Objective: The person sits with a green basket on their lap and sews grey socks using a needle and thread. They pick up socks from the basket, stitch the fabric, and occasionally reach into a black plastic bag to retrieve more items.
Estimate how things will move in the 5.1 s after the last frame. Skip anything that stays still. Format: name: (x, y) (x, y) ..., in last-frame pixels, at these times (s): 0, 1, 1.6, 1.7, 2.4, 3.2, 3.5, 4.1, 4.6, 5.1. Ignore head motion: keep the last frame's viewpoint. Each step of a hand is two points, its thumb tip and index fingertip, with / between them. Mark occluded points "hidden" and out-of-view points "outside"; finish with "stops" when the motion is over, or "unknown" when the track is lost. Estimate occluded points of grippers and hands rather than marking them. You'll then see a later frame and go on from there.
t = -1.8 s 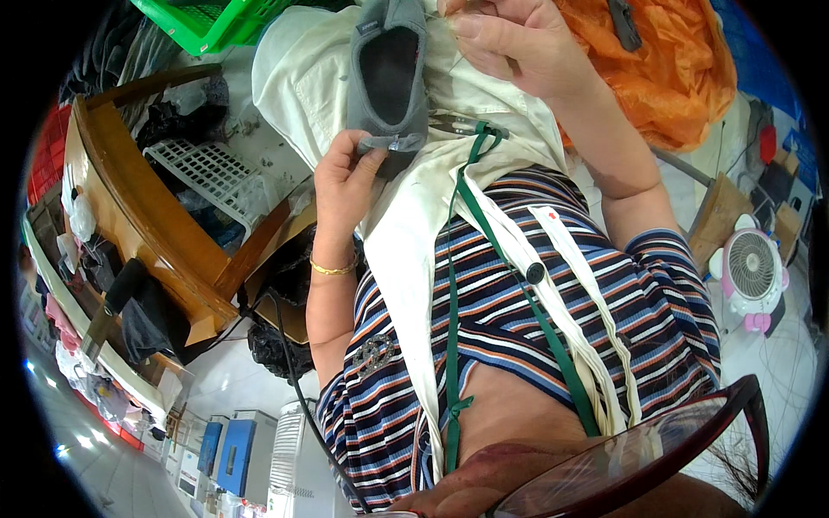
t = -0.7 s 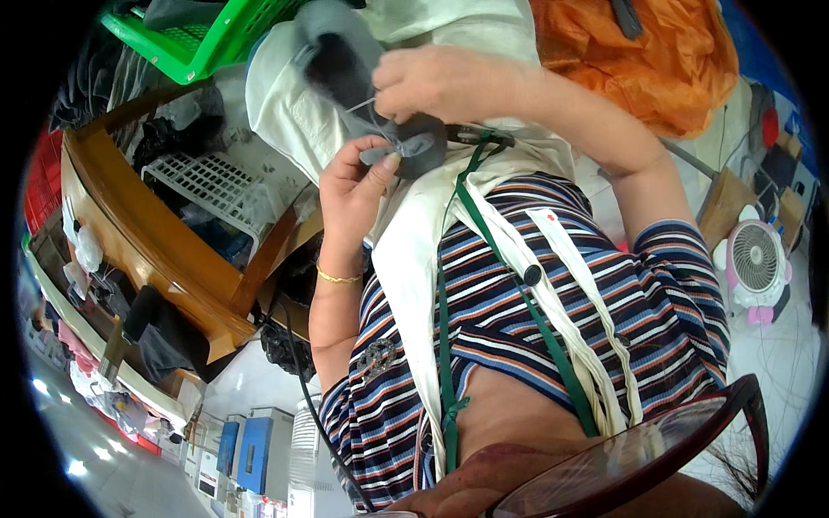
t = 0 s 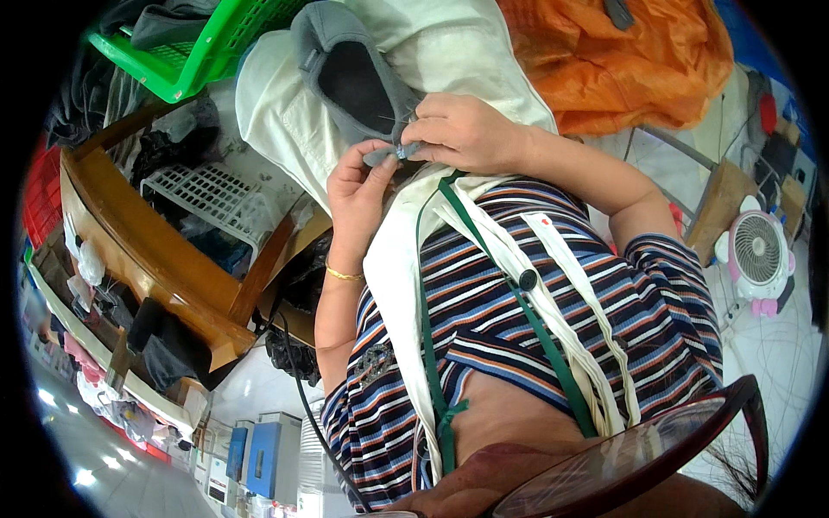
grey fabric slipper with bow: (359, 85) (367, 83) (370, 77) (373, 83) (366, 84) (322, 115) (351, 99) (334, 153) (335, 177) (333, 178)
sewing needle with thread: (396, 124) (409, 114) (348, 139) (344, 142) (315, 92) (359, 86) (345, 47) (384, 36) (260, 124) (297, 130)
left hand: (393, 158)/(390, 147) (402, 161)/(396, 151) (401, 165)/(399, 160) (402, 165)/(400, 162) (411, 161)/(383, 158) (223, 106)/(219, 104) (311, 106)/(272, 109) (312, 168)/(280, 146) (298, 164)/(276, 159) (315, 175)/(296, 174)
right hand: (421, 156)/(411, 140) (426, 147)/(429, 133) (362, 141)/(367, 138) (352, 153)/(361, 161) (334, 70)/(344, 98) (378, 102)/(378, 94) (350, 39)/(357, 52) (385, 42)/(391, 63) (303, 153)/(273, 139) (336, 164)/(311, 154)

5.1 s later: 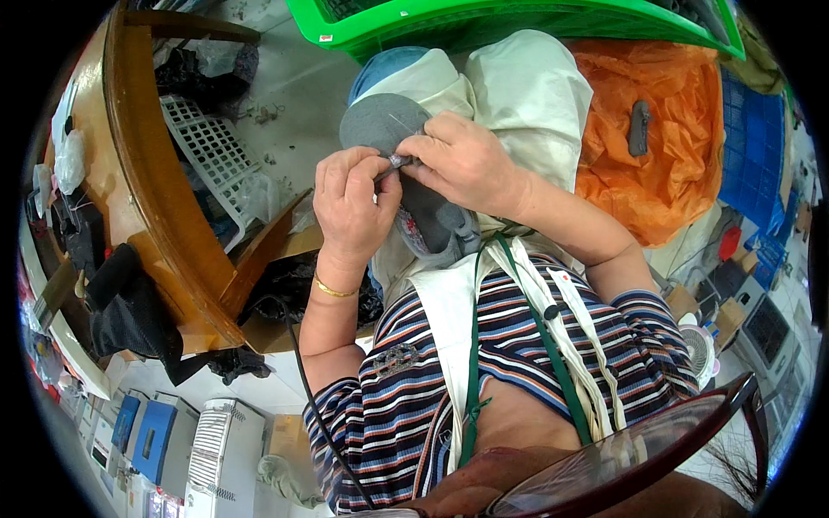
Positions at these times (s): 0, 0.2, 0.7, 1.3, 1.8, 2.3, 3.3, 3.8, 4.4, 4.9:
grey fabric slipper with bow: (412, 181) (412, 181) (411, 175) (404, 162) (407, 163) (412, 171) (410, 143) (405, 164) stops
sewing needle with thread: (402, 124) (401, 123) (423, 130) (471, 96) (439, 43) (458, 120) (403, 162) (417, 145) (397, 130) (394, 125)
left hand: (387, 171)/(384, 161) (385, 173)/(381, 159) (384, 162)/(371, 156) (352, 124)/(353, 132) (356, 119)/(356, 124) (362, 121)/(351, 115) (387, 110)/(360, 118) (373, 118)/(364, 118) (375, 119)/(370, 121) (375, 117)/(372, 119)
right hand: (416, 171)/(408, 152) (414, 167)/(415, 153) (423, 175)/(440, 156) (469, 124)/(491, 117) (435, 69)/(422, 81) (489, 107)/(481, 136) (421, 230)/(417, 222) (456, 215)/(435, 167) (412, 142)/(411, 137) (409, 140)/(414, 133)

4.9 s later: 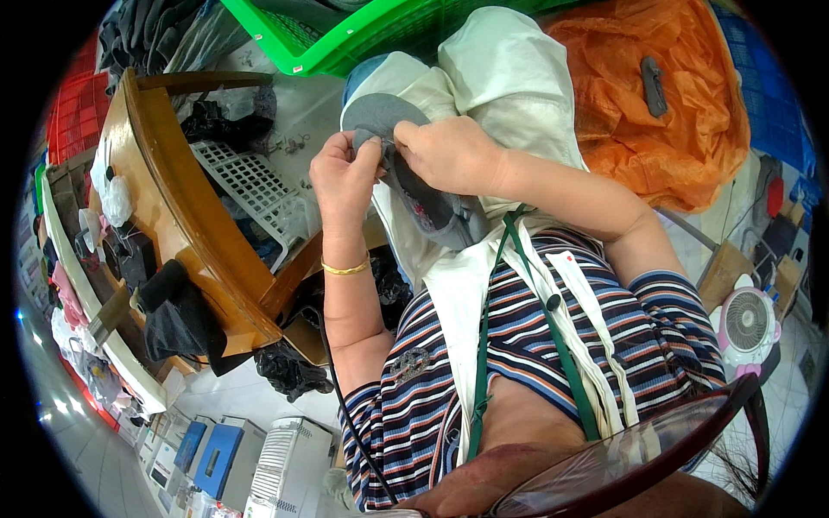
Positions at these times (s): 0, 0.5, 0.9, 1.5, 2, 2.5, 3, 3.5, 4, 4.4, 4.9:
grey fabric slipper with bow: (417, 175) (413, 177) (418, 175) (417, 173) (424, 176) (421, 171) (424, 167) (421, 167) (432, 162) (445, 192) (447, 189)
sewing needle with thread: (392, 141) (383, 144) (384, 137) (388, 136) (367, 136) (384, 54) (384, 64) (383, 74) (450, 127) (475, 142) (524, 222)
left hand: (373, 138)/(373, 140) (367, 142)/(372, 144) (370, 140)/(375, 139) (366, 141)/(377, 141) (375, 137)/(380, 138) (377, 136)/(377, 140) (380, 138)/(375, 126) (392, 144)/(372, 123) (411, 116)/(421, 90) (443, 149)/(459, 128) (462, 155)/(449, 157)
right hand: (408, 152)/(413, 144) (410, 156)/(408, 147) (416, 143)/(409, 138) (406, 141)/(407, 132) (381, 136)/(388, 128) (387, 35)/(383, 63) (512, 5)/(508, 12) (390, 76)/(394, 84) (468, 84)/(463, 116) (492, 149)/(487, 146) (527, 221)/(517, 218)

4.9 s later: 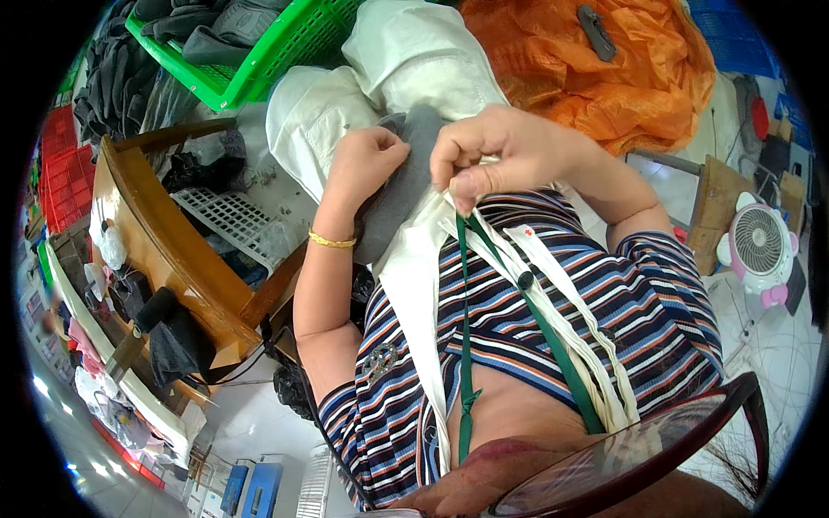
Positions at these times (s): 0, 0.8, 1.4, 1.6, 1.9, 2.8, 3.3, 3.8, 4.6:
grey fabric slipper with bow: (399, 184) (399, 197) (402, 183) (416, 187) (412, 188) (409, 195) (406, 190) (408, 190) (412, 181)
sewing needle with thread: (451, 192) (380, 148) (414, 98) (439, 104) (501, 61) (395, 130) (388, 123) (428, 88) (414, 24)
left hand: (405, 146)/(395, 152) (388, 150)/(388, 152) (397, 148)/(380, 165) (408, 152)/(388, 156) (400, 151)/(378, 135) (399, 148)/(401, 154) (393, 142)/(396, 146) (400, 152)/(394, 149) (409, 135)/(400, 134)
right hand: (453, 190)/(444, 190) (392, 148)/(389, 144) (423, 107)/(426, 101) (440, 108)/(441, 107) (482, 85)/(474, 80) (413, 136)/(416, 132) (399, 117)/(400, 118) (423, 95)/(426, 100) (395, 46)/(394, 44)

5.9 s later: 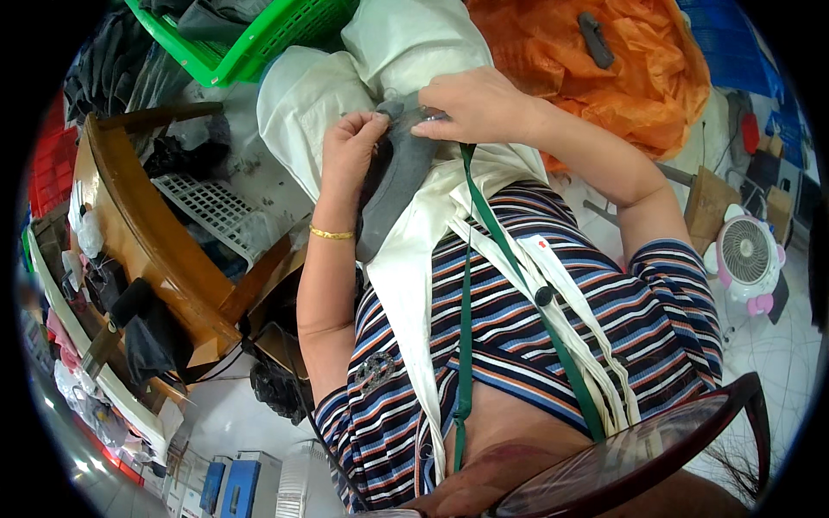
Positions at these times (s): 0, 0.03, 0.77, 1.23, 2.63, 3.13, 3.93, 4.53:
grey fabric slipper with bow: (395, 171) (396, 171) (398, 170) (397, 177) (387, 141) (375, 155) (372, 131) (608, 57)
small metal thread snips: (431, 115) (431, 116) (413, 118) (418, 119) hidden hidden hidden (434, 166)
left hand: (383, 118)/(387, 121) (383, 118)/(387, 121) (383, 118)/(387, 121) (389, 126)/(385, 131) (379, 170)/(387, 163) (387, 176)/(390, 155) (412, 161)/(393, 167) (326, 137)/(314, 140)
right hand: (420, 129)/(441, 110) (421, 130)/(441, 110) (413, 126)/(436, 110) (409, 139)/(429, 124) (412, 115)/(433, 106) (415, 136)/(420, 111) (429, 133)/(438, 129) (537, 78)/(522, 82)

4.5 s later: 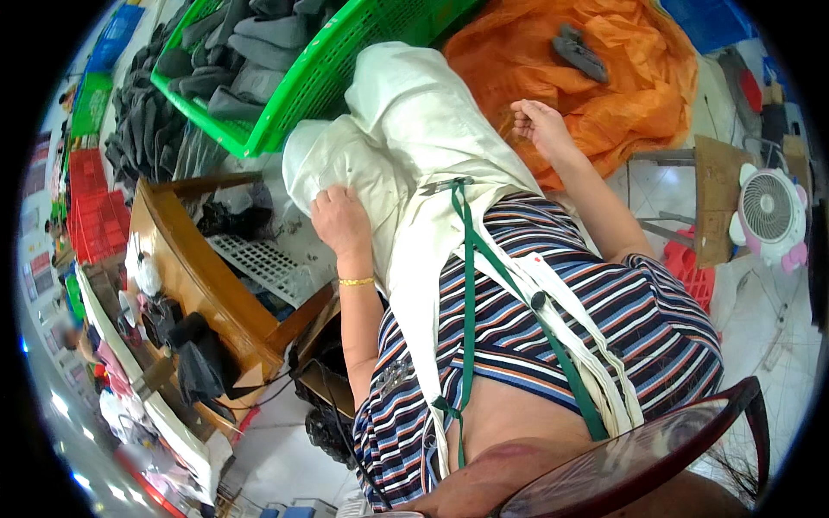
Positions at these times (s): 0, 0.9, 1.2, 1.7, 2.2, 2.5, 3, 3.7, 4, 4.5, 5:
black plastic bag: (341, 363) (341, 363) (341, 363) (395, 335) (388, 343) (390, 337) (414, 322) (406, 334) (410, 332) (408, 337) (399, 338)
left hand: (351, 189)/(342, 193) (393, 225)/(402, 225) (366, 312)/(369, 308) (413, 298)/(409, 301) (404, 288)/(404, 287) (401, 328)/(408, 322) (440, 316)/(436, 321) (402, 349)/(407, 348) (394, 361)/(398, 360) (414, 332)/(411, 330) (392, 345)/(391, 345)
right hand: (524, 98)/(513, 105) (431, 153)/(432, 163) (427, 156)/(432, 164) (423, 175)/(429, 178) (415, 191)/(418, 190) (419, 196)/(422, 194) (417, 199)/(422, 196) (417, 198)/(420, 194) (409, 201)/(414, 197) (388, 200)/(394, 195) (400, 199)/(407, 194)

